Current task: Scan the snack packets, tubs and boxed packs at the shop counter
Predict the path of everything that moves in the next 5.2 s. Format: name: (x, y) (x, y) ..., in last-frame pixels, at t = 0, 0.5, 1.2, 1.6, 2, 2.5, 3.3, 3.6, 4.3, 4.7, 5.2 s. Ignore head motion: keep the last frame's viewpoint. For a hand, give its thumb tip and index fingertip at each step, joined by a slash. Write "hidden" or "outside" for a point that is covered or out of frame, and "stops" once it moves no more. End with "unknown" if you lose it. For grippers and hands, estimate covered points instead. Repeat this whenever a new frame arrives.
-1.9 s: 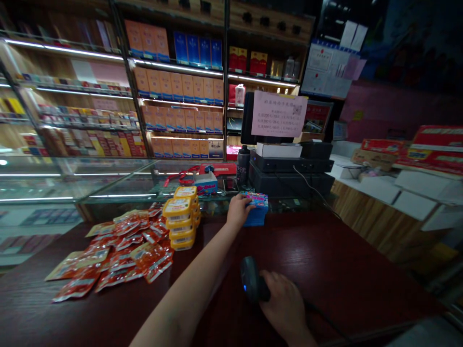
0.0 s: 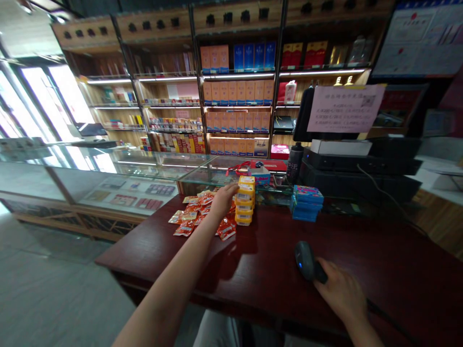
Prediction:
black barcode scanner: (307, 262) (309, 258) (317, 260) (314, 260) (312, 264) (313, 261) (314, 265) (313, 265) (313, 264) (314, 261) (312, 264)
yellow snack tub: (245, 189) (274, 219) (273, 222) (275, 225) (279, 226) (306, 221) (316, 223) stops
yellow snack tub: (245, 202) (245, 202) (245, 202) (245, 202) (245, 202) (245, 202) (245, 202) (246, 198) (267, 227) stops
left hand: (236, 192)/(242, 188) (265, 223)/(268, 220) (267, 229)/(268, 226) (268, 231)/(272, 229) (273, 234)/(274, 225) (300, 227)/(299, 218) (268, 208)/(273, 204) (240, 206)/(244, 199) (263, 227)/(265, 224) (264, 231)/(264, 229) (263, 231)/(262, 229)
right hand: (320, 274)/(315, 261) (320, 271)/(316, 261) (312, 273)/(310, 266) (319, 274)/(318, 264) (326, 276)/(321, 263) (327, 274)/(321, 261) (328, 277)/(322, 264) (326, 278)/(322, 266) (326, 277)/(320, 264) (310, 275)/(310, 266) (307, 278)/(308, 271)

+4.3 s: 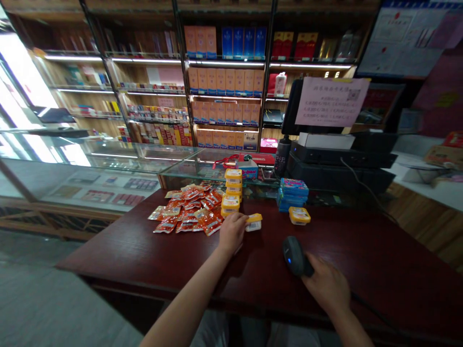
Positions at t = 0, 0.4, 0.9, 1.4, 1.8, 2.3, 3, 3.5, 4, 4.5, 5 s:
black barcode scanner: (296, 256) (297, 254) (295, 257) (293, 265) (291, 264) (291, 262) (291, 263) (291, 263) (292, 266) (293, 265) (294, 262)
yellow snack tub: (252, 222) (252, 223) (251, 223) (256, 219) (300, 208) (305, 204) (302, 206) (302, 206) (302, 210) stops
yellow snack tub: (231, 202) (231, 202) (231, 202) (231, 202) (231, 202) (231, 202) (231, 202) (231, 202) (231, 202) (231, 201) (245, 223)
left hand: (248, 222)/(250, 219) (249, 225)/(249, 223) (248, 226)/(248, 224) (250, 222)/(252, 219) (294, 214)/(294, 213) (301, 213)/(301, 208) (303, 222)/(293, 206) (299, 218)/(294, 207) (250, 211)/(255, 206) (221, 208)/(228, 204) (238, 228)/(240, 224)
right hand: (307, 268)/(302, 256) (292, 268)/(293, 258) (290, 272)/(291, 263) (308, 276)/(299, 261) (307, 275)/(299, 260) (307, 273)/(300, 260) (306, 274)/(299, 261) (307, 275)/(299, 260) (307, 277)/(300, 263) (308, 280)/(300, 263) (307, 275)/(300, 260)

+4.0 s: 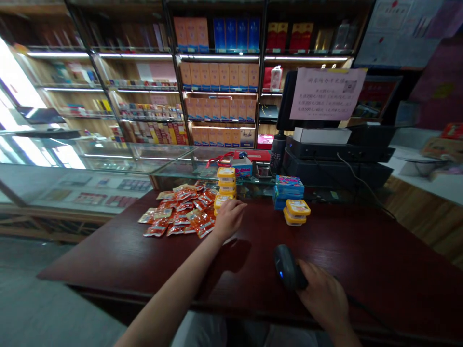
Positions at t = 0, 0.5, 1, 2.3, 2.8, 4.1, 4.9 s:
black barcode scanner: (287, 268) (288, 267) (289, 264) (287, 265) (286, 264) (289, 267) (273, 254)
yellow snack tub: (221, 201) (224, 202) (238, 224) (241, 219) (297, 196) (300, 199) (300, 199)
yellow snack tub: (217, 213) (217, 213) (217, 213) (217, 213) (217, 213) (223, 211) (238, 219)
left hand: (243, 212)/(248, 206) (214, 209)/(220, 205) (231, 231)/(233, 226) (233, 227)/(235, 224) (286, 204)/(289, 202) (216, 216)/(221, 212) (232, 223)/(235, 218)
right hand: (303, 279)/(295, 265) (304, 281)/(296, 265) (302, 277)/(295, 262) (303, 279)/(295, 262) (304, 276)/(295, 261) (306, 280)/(297, 264) (266, 268)/(267, 260)

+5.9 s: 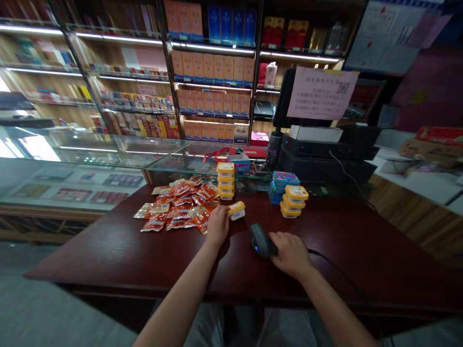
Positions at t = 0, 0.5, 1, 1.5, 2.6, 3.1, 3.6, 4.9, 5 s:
black barcode scanner: (261, 241) (256, 237) (267, 236) (270, 234) (269, 236) (269, 230) (268, 233) (278, 241) (278, 241)
yellow snack tub: (237, 210) (248, 196) (295, 180) (300, 182) stops
yellow snack tub: (226, 168) (226, 168) (226, 168) (226, 168) (225, 165) (238, 205) (236, 207) (273, 207) (274, 208)
left hand: (230, 214)/(231, 211) (238, 200)/(240, 197) (287, 183)/(290, 182) (294, 186)/(295, 187) (218, 170)/(222, 168) (230, 210)/(232, 208) (230, 214)/(232, 213) (268, 214)/(267, 209) (270, 214)/(268, 208)
right hand: (275, 253)/(270, 242) (266, 248)/(263, 235) (279, 248)/(276, 240) (281, 243)/(278, 236) (280, 246)/(275, 235) (273, 241)/(273, 235) (264, 248)/(265, 236) (293, 253)/(285, 240) (292, 253)/(285, 240)

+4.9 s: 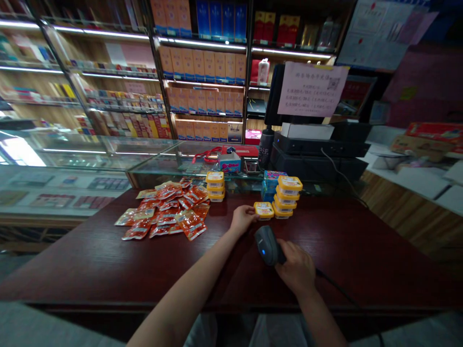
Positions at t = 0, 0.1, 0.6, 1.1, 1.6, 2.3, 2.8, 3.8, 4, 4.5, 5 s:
black barcode scanner: (268, 246) (269, 246) (268, 247) (267, 247) (262, 240) (253, 242) (261, 253) stops
yellow snack tub: (215, 177) (215, 177) (215, 177) (214, 177) (222, 210) (222, 212) (237, 212) (265, 202) stops
left hand: (259, 217)/(258, 212) (261, 217)/(259, 211) (212, 192)/(213, 185) (206, 182)/(212, 180) (214, 216)/(217, 214) (216, 220)/(218, 218) (228, 218)/(232, 215) (259, 214)/(263, 209) (250, 216)/(257, 207) (208, 194)/(211, 190) (209, 194)/(213, 193)
right hand: (283, 258)/(275, 244) (283, 258)/(275, 244) (281, 257)/(275, 246) (279, 257)/(274, 245) (269, 252)/(267, 244) (253, 254)/(254, 245) (274, 263)/(269, 251) stops

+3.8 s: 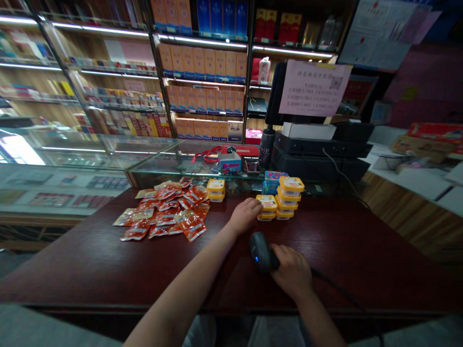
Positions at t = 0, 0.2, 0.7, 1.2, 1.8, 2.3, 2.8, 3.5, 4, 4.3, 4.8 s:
black barcode scanner: (262, 253) (261, 252) (262, 254) (262, 253) (259, 243) (251, 244) (254, 246) (261, 251) stops
yellow snack tub: (216, 185) (216, 185) (215, 186) (218, 190) (224, 211) (224, 212) (224, 211) (256, 191) (267, 194) stops
left hand: (259, 215)/(263, 210) (250, 217)/(257, 208) (208, 194)/(211, 190) (209, 194)/(212, 193) (217, 218)/(218, 218) (217, 219)/(219, 218) (216, 219)/(219, 218) (244, 198)/(250, 195) (260, 203)/(262, 202) (251, 208)/(253, 198) (209, 199)/(211, 201)
right hand: (275, 260)/(269, 250) (276, 261)/(269, 250) (276, 263)/(269, 252) (275, 262)/(269, 252) (260, 256)/(262, 248) (251, 258)/(253, 249) (257, 260)/(258, 252) (274, 264)/(269, 248) stops

